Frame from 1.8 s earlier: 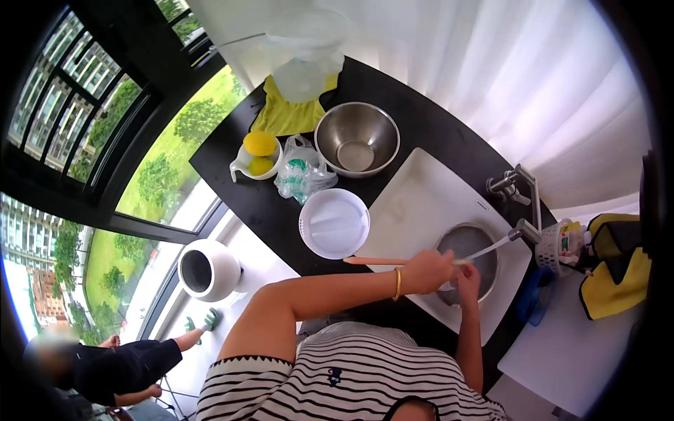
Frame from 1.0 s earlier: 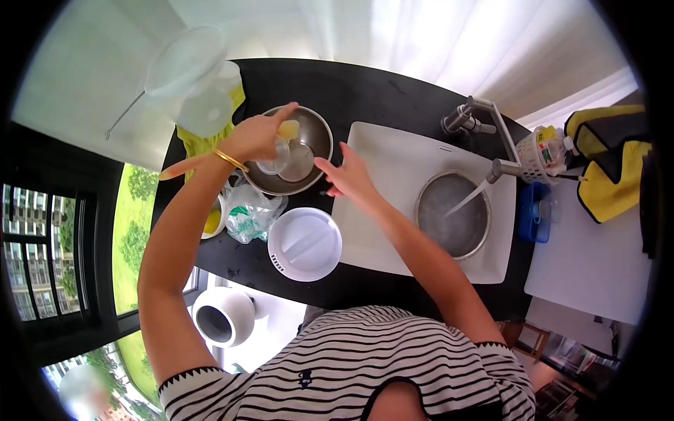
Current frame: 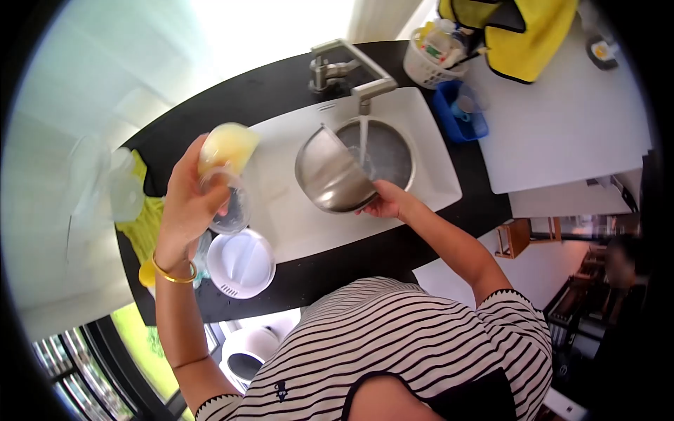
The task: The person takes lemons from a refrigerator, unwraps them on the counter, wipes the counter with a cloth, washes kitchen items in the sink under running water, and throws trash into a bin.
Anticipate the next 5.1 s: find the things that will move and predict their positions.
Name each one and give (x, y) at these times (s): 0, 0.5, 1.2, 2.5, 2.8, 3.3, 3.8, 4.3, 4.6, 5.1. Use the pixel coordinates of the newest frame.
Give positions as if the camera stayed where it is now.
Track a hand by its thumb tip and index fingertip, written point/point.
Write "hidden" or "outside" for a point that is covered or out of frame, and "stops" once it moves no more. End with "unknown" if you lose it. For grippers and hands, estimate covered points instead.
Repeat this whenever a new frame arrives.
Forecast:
small steel bowl: (333, 172) (262, 188) (188, 157) stops
large steel basin: (379, 156) (379, 156) (379, 156) (379, 156) (379, 156) (363, 164) (361, 160) (371, 155) (371, 155) (363, 159)
pink-handled spatula bunched with a clear cup and yellow scraper: (223, 177) (213, 144) (182, 172) stops
pale dish sponge: hidden hidden hidden hidden hidden hidden hidden (459, 57) (446, 68) (382, 162)
left hand: (224, 186)/(229, 142) (198, 143)/(210, 102) (189, 172)/(192, 154) (193, 259)/(183, 242) (332, 190)/(310, 175) (336, 181)/(320, 167) (330, 179)/(313, 166) (356, 187)/(356, 177) (380, 177)/(378, 168) (378, 172)/(379, 161)
right hand: (363, 189)/(353, 196) (295, 187)/(288, 191) (265, 190)/(261, 177) (364, 174)/(362, 160) (336, 163)/(336, 166) (348, 149)/(345, 155) (346, 193)/(355, 196) (446, 78)/(445, 68) (451, 83)/(451, 77) (398, 133)/(397, 128)

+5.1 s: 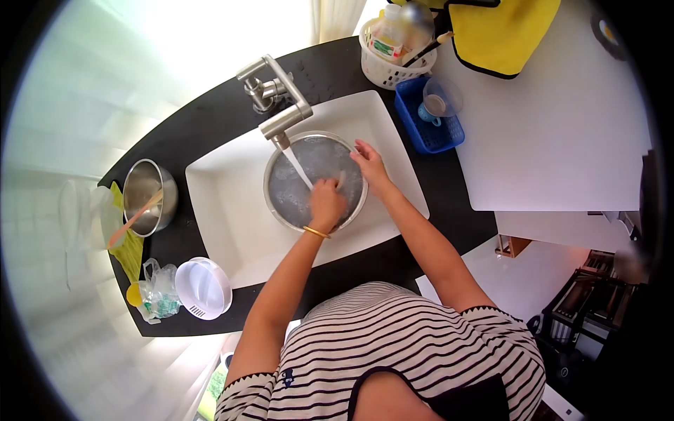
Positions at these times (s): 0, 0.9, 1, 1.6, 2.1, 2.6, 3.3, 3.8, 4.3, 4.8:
large steel basin: (315, 182) (310, 183) (310, 183) (312, 188) (312, 186) (322, 184) (321, 186) (333, 175) (349, 176) (364, 175)
pale dish sponge: (339, 181) (263, 183) (262, 169) (302, 151) hidden hidden hidden hidden hidden hidden
left hand: (335, 193)/(336, 181) (284, 209)/(272, 201) (280, 196)/(268, 187) (293, 166)/(306, 162) (327, 225)/(318, 221) (330, 196)/(322, 192) (353, 180)/(342, 159) (364, 195)/(378, 202) (309, 140)/(324, 139) (311, 199)/(309, 196)
right hand: (351, 150)/(352, 142) (349, 162)/(339, 150) (348, 161)/(339, 150) (340, 152)/(330, 146) (342, 157)/(330, 144) (363, 172)/(358, 153) (357, 178)/(356, 153) (364, 169)/(356, 139) (364, 245)/(359, 226) (415, 152)/(401, 150)

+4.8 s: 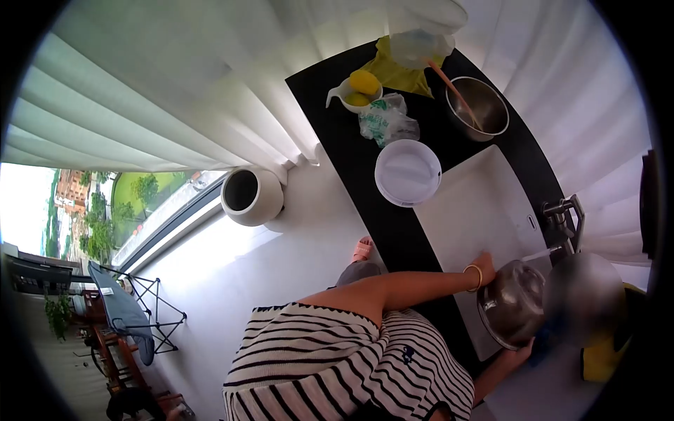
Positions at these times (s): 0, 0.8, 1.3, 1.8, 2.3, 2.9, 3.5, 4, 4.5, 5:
small steel bowl: (477, 108) (477, 108) (477, 108) (478, 108) (489, 82) (492, 102) stops
large steel basin: (514, 303) (525, 301) (514, 318) (512, 277) (509, 163) (484, 104) (485, 106) (485, 106) (485, 106) hidden
pink-handled spatula bunched with a clear cup and yellow scraper: (463, 103) (463, 103) (463, 103) (463, 103) (479, 72) (478, 96) (481, 102) (481, 102) hidden hidden
pale dish sponge: hidden hidden hidden hidden (502, 89) (497, 104) (440, 69) (416, 67) hidden hidden
left hand: (495, 267)/(493, 264) (519, 253)/(515, 265) (503, 245)/(495, 254) (496, 170)/(502, 156) (485, 104)/(489, 99) (484, 125)/(489, 122) (438, 79)/(432, 73) (396, 73)/(395, 69) (177, 172)/(178, 175) (258, 200)/(259, 194)
right hand: (533, 334)/(530, 323) (550, 320)/(547, 310) (542, 338)/(540, 326) (502, 309)/(514, 295) (487, 198)/(487, 192) (482, 139)/(482, 129) (459, 276)/(461, 273) (432, 247)/(432, 243) (308, 203)/(309, 200) (279, 227)/(280, 227)

